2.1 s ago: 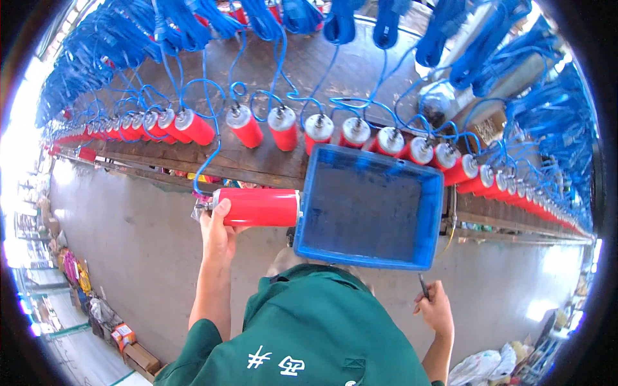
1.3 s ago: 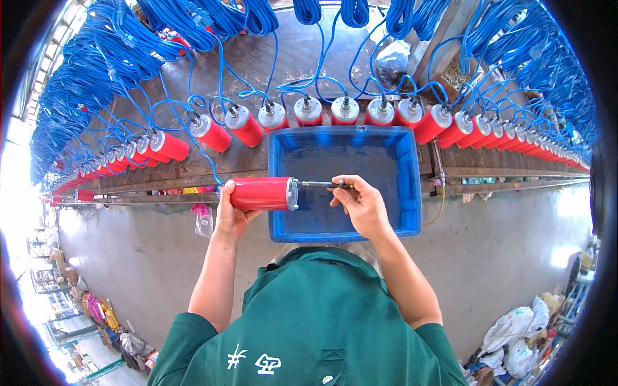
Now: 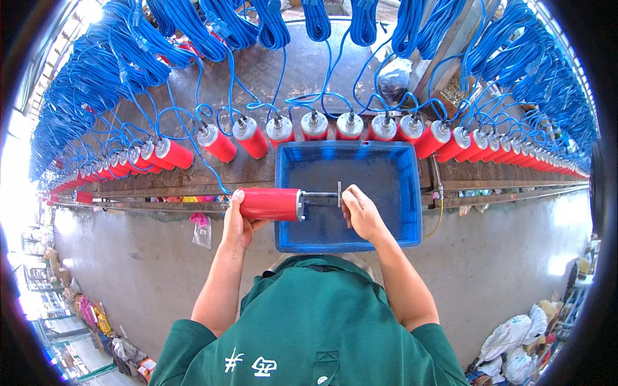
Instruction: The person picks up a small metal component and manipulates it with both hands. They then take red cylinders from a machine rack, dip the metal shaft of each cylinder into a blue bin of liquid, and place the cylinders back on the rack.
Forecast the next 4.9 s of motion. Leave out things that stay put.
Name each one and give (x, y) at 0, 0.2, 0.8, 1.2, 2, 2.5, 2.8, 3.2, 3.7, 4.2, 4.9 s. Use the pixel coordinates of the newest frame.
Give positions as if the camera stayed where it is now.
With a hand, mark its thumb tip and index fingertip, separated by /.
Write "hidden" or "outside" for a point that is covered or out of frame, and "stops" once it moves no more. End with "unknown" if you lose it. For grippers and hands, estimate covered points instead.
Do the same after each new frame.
metal air nozzle with hose: (436, 179) (436, 179) (436, 179) (436, 179) (436, 179) (436, 179) (436, 179) (436, 179) (436, 179) (436, 177) (399, 218)
right hand: (347, 186)/(347, 208) (348, 186)/(348, 210) (346, 188)/(348, 205) (340, 210)/(334, 186) (337, 179)/(331, 191) (333, 183)/(337, 202) (336, 189)/(335, 187) (334, 205)/(337, 184) (356, 197)/(359, 184) (432, 181)/(437, 178) (388, 192)/(385, 194)

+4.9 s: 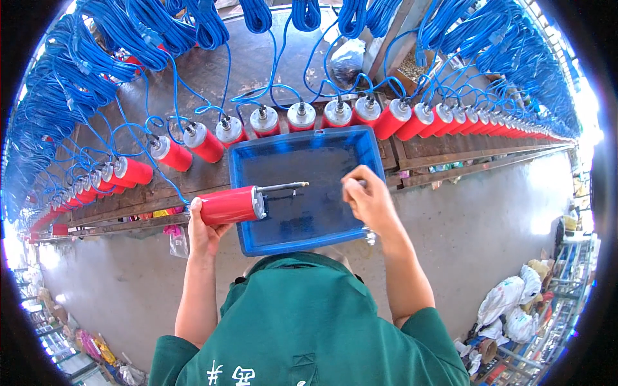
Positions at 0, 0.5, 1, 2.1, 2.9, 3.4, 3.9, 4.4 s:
red cylinder with blue cord: (230, 206) (230, 206) (234, 206) (289, 184) stops
metal T-handle rod: (284, 186) (281, 183) (287, 184) (340, 179) (335, 202) stops
metal air nozzle with hose: (362, 207) (322, 207) (346, 197) (412, 162) (404, 159) stops
left hand: (194, 198)/(212, 197) (197, 198)/(214, 197) (202, 198)/(215, 197) (267, 183)/(269, 182) (290, 219)/(288, 206) (296, 224)/(292, 207) stops
right hand: (349, 181)/(346, 183) (313, 171)/(307, 176) (333, 172)/(334, 164) (410, 176)/(413, 171) (414, 202)/(418, 195) (369, 290)/(368, 289) (379, 266)/(377, 263) (372, 278)/(370, 275)

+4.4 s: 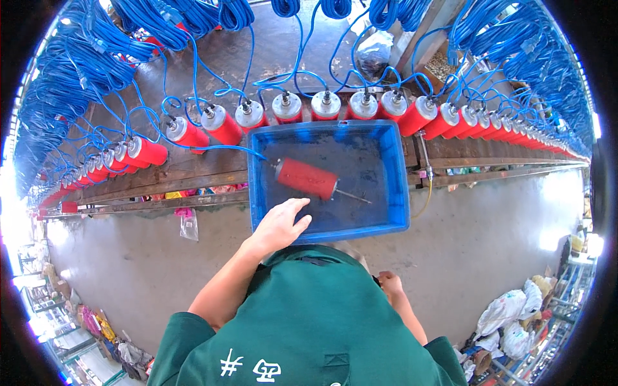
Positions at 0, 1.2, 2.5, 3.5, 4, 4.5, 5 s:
red cylinder with blue cord: (307, 179) (307, 179) (308, 177) (275, 183) (248, 195) (252, 188) (257, 190)
metal T-handle rod: (353, 196) (353, 196) (350, 194) (328, 184) (296, 192) (299, 182) (303, 188)
left hand: (310, 218)/(307, 200) (308, 216)/(306, 196) (306, 178)/(317, 165) (263, 200)/(287, 159) (244, 212)/(258, 175) (246, 210)/(257, 168) (248, 210)/(264, 169)
right hand: (381, 276)/(379, 273) (380, 272)/(377, 270) (377, 282)/(374, 280) (331, 186)/(331, 189) (305, 201)/(299, 179) (311, 190)/(322, 184) (313, 183)/(302, 184)

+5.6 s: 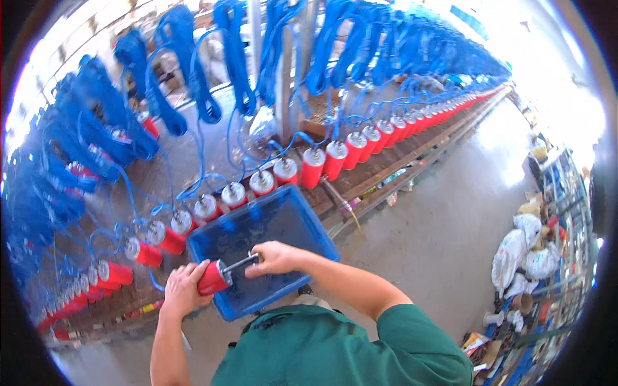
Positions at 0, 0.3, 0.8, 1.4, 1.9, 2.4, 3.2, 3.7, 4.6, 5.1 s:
red cylinder with blue cord: (207, 280) (209, 279) (210, 280) (211, 281) (212, 280) (216, 280) (179, 286) (134, 266) (129, 265) (129, 265)
metal T-handle rod: (242, 262) (244, 264) (245, 265) (246, 267) (254, 273) (231, 257) (251, 247) (291, 248) (276, 265) (292, 273)
left hand: (210, 297)/(209, 261) (212, 295)/(211, 259) (214, 295)/(212, 259) (215, 295)/(214, 260) (216, 295)/(214, 260) (217, 296)/(208, 261) (162, 288)/(158, 284) (137, 258)/(123, 260) (136, 268)/(119, 266) (156, 245)/(137, 239)
right hand: (249, 268)/(257, 261) (254, 254)/(249, 260) (250, 269)/(249, 261) (252, 276)/(253, 267) (254, 269)/(251, 265) (228, 286)/(233, 266) (246, 268)/(244, 247) (283, 263)/(283, 248) (281, 278)/(273, 260) (297, 281)/(295, 271)

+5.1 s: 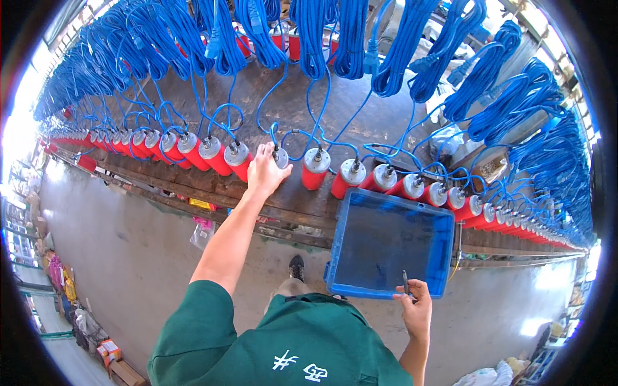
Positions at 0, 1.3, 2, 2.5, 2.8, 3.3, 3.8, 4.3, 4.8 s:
red cylinder with blue cord: (275, 164) (326, 240) (324, 238) (327, 238) (328, 239) (328, 239) (330, 239) stops
metal T-handle rod: (407, 285) (389, 249) (380, 262) (378, 260) (381, 261) (379, 259) stops
left hand: (290, 166)/(272, 144) (302, 219)/(308, 223) (299, 217)/(307, 221) (302, 217)/(309, 220) (303, 218)/(310, 221) (303, 219)/(308, 221) (305, 219)/(312, 222) (310, 218)/(312, 220) (309, 215)/(313, 217)
right hand: (406, 294)/(409, 285) (402, 253)/(393, 249) (390, 264)/(385, 258) (397, 253)/(389, 266) (395, 262)/(391, 264) (397, 257)/(391, 272) (399, 255)/(393, 268) (385, 256)/(382, 251) (387, 254)/(383, 250)

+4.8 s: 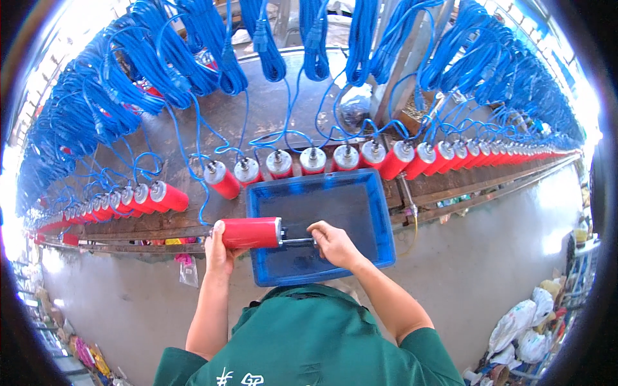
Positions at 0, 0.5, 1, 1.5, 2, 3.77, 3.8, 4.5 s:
metal T-handle rod: (302, 241) (303, 235) (301, 234) (301, 233) (302, 233) (303, 226) stops
metal air nozzle with hose: (408, 196) (408, 196) (408, 196) (408, 196) (408, 196) (346, 245) (345, 245) (338, 248)
right hand: (312, 234)/(310, 232) (311, 233)/(311, 232) (314, 236)/(312, 223) (305, 244)/(313, 234) (310, 223)/(310, 235) (336, 214)/(330, 217) (334, 213)/(326, 216) (331, 213)/(324, 219)

